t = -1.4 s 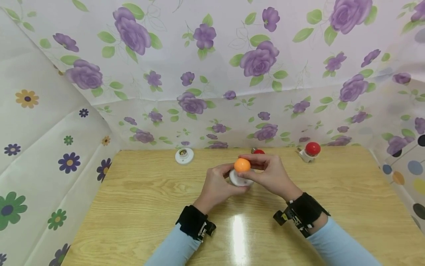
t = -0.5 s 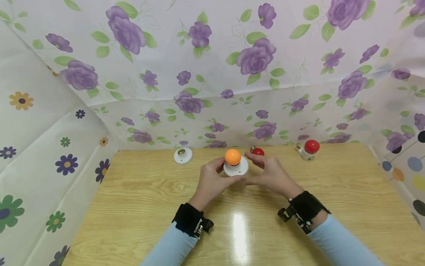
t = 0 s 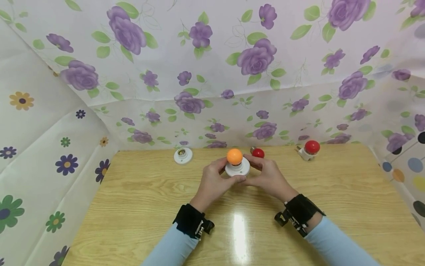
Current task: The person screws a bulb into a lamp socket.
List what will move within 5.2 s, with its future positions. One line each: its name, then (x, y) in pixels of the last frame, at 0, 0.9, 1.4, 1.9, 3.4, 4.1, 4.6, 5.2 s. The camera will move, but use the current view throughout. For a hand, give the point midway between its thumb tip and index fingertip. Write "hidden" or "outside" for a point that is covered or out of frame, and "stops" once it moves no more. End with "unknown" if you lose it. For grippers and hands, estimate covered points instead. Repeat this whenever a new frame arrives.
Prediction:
orange light bulb: (234, 157) (249, 151) (276, 142) (279, 142) (284, 147) stops
round white lamp socket: (237, 168) (247, 164) (271, 153) (276, 153) (277, 157) (281, 154) stops
left hand: (238, 168) (231, 161) (222, 161) (221, 163) (222, 165) (202, 152) (182, 147) (185, 156)
right hand: (238, 168) (248, 162) (270, 152) (274, 154) (275, 157) (278, 146) (256, 152) (254, 156)

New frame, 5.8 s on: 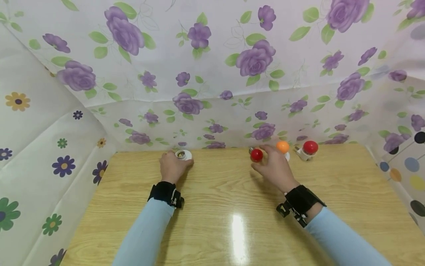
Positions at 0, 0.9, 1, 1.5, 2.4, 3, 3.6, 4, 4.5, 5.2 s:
round white lamp socket: (183, 155) (217, 161) (221, 163) (225, 167) (228, 167) (227, 169) (229, 167) (230, 169) stops
red light bulb: (256, 155) (256, 155) (256, 155) (256, 155) (255, 154) (254, 153) (248, 148) (235, 154) (233, 159) (232, 160)
left hand: (184, 158) (217, 160) (221, 163) (225, 166) (227, 166) (227, 167) (229, 166) (233, 167) stops
right hand: (252, 155) (252, 153) (252, 153) (250, 154) (251, 156) (249, 152) (242, 147) (231, 153) (228, 159) (227, 159)

